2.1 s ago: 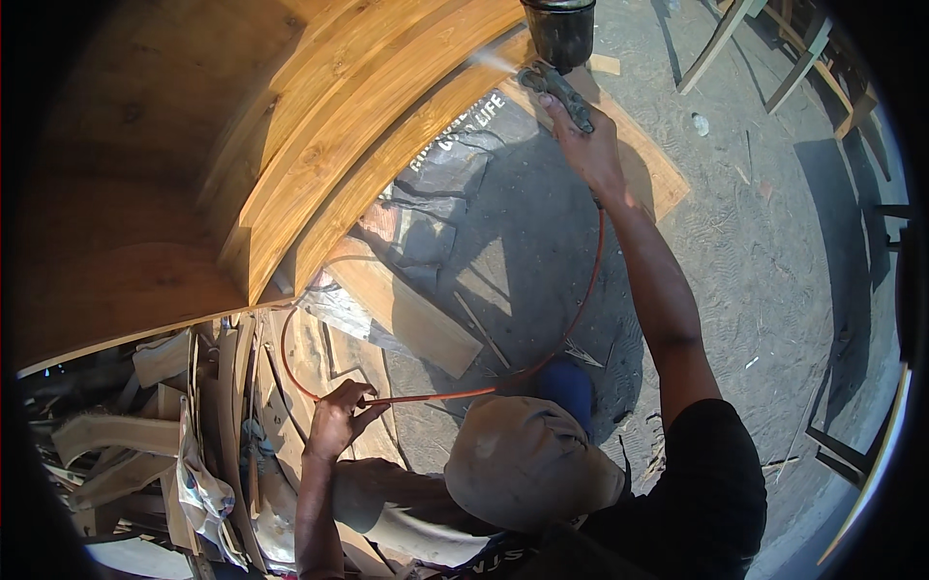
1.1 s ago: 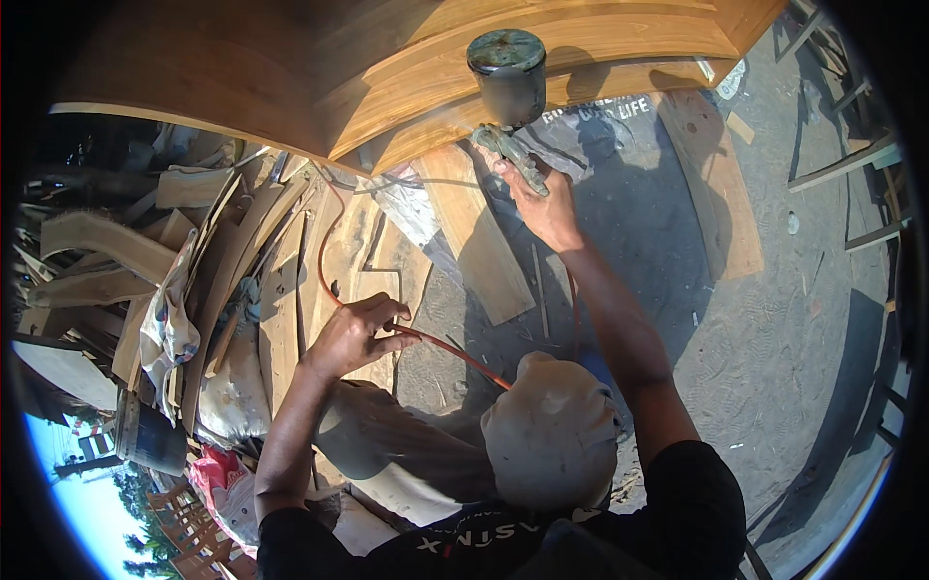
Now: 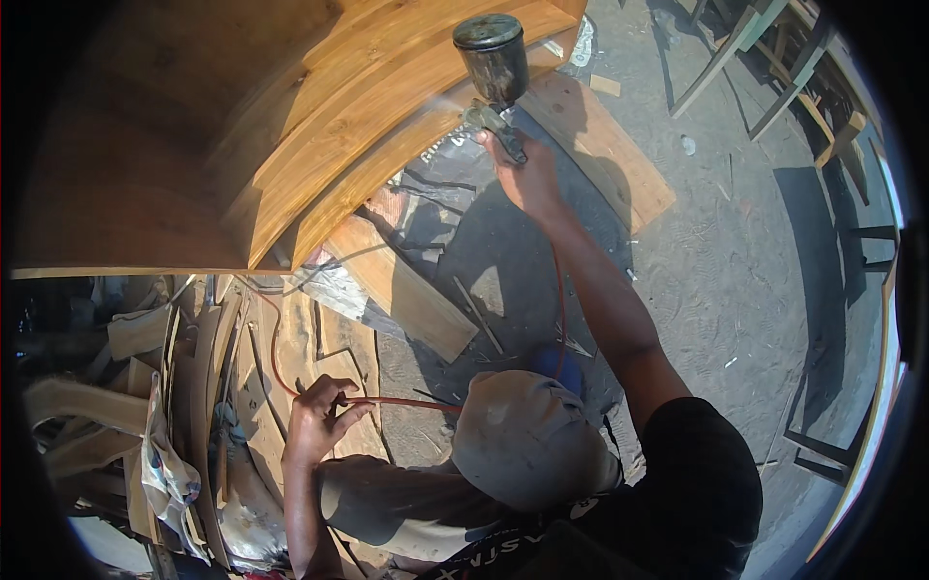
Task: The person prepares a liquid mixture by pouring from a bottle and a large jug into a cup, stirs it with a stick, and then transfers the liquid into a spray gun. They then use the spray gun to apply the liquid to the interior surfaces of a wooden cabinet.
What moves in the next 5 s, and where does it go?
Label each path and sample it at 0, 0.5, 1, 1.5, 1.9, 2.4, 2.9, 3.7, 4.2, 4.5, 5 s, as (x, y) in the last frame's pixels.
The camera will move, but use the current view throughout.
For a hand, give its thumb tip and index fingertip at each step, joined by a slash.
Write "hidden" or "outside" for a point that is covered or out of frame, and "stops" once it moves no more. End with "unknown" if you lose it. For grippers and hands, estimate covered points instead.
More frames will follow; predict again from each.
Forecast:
spray gun with black cup: (498, 96) (615, 27) (535, 12) (383, 54) (375, 6) (248, 90) (228, 107) (276, 73) (393, 160) (526, 103) (575, 57)
red air hose: (406, 402) (439, 351) (429, 353) (401, 374) (379, 380) (369, 427) (360, 394) (344, 349) (349, 411) (370, 392) (417, 361)
left hand: (368, 409)/(351, 391) (384, 360)/(366, 341) (380, 365)/(361, 344) (371, 388)/(348, 367) (347, 406)/(321, 395) (341, 458)/(311, 456) (346, 421)/(309, 409) (320, 362)/(301, 345) (309, 411)/(290, 389) (312, 403)/(303, 381) (359, 390)/(345, 370)
right hand: (481, 138)/(490, 143) (594, 50)/(604, 67) (519, 39)/(530, 55) (380, 91)/(398, 99) (364, 40)/(388, 46) (249, 104)/(274, 119) (222, 123)/(257, 128) (271, 96)/(314, 106) (389, 204)/(402, 207) (507, 115)/(513, 121) (552, 71)/(560, 73)

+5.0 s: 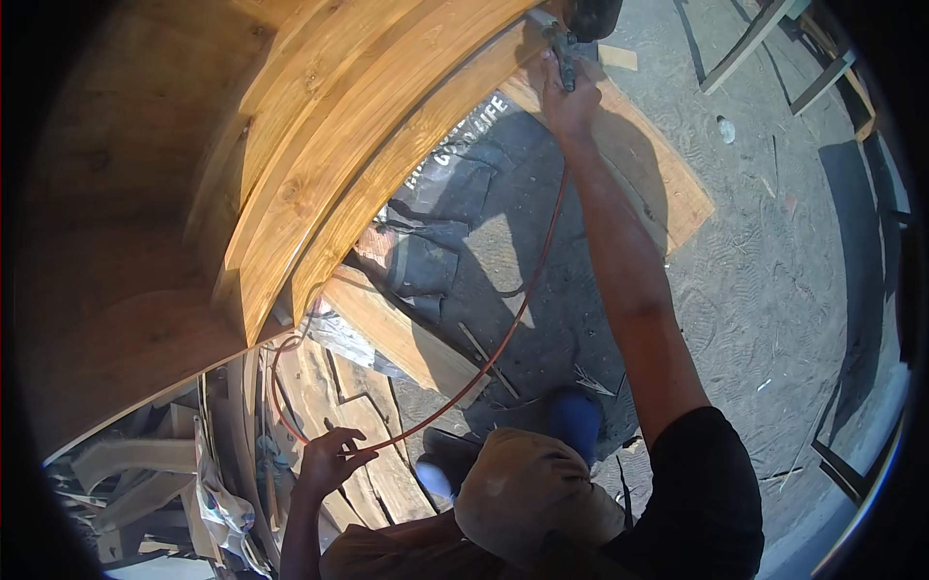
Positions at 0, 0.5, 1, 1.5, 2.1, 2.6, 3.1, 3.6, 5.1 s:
spray gun with black cup: (573, 32) (554, 80) (485, 115) (494, 121) (402, 195) (311, 298) (318, 321) (480, 190) outside
red air hose: (428, 420) (400, 424) (400, 438) (400, 439) (411, 466) (413, 485) (409, 488) (403, 488) (427, 399)
left hand: (374, 457)/(359, 439) (358, 447)/(349, 428) (359, 443)/(350, 424) (365, 445)/(353, 424) (374, 471)/(364, 457) (391, 496)/(379, 483) (383, 498)/(374, 484) (374, 500)/(366, 487) (370, 430)/(359, 418)
right hand: (545, 56)/(557, 55) (542, 61)/(544, 55) (466, 121)/(470, 114) (469, 137)/(500, 146) (404, 240)/(413, 229) (330, 338)/(345, 318) (336, 360)/(353, 338) (461, 246)/(476, 244) (601, 34)/(621, 58)

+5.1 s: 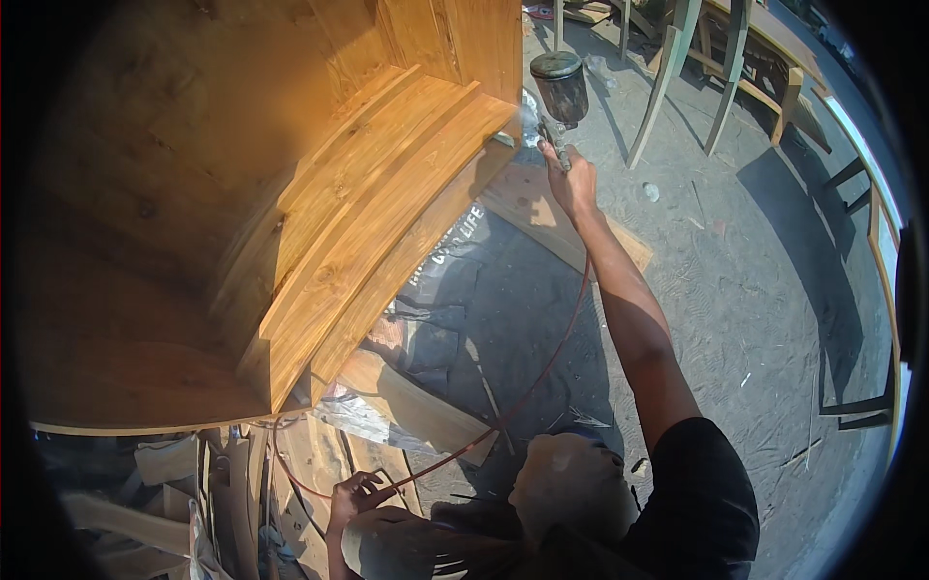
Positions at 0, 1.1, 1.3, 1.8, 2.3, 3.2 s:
red air hose: (443, 461) (452, 498) (460, 517) outside outside outside
left hand: (390, 494)/(379, 483) (363, 561)/(357, 556) outside outside outside outside

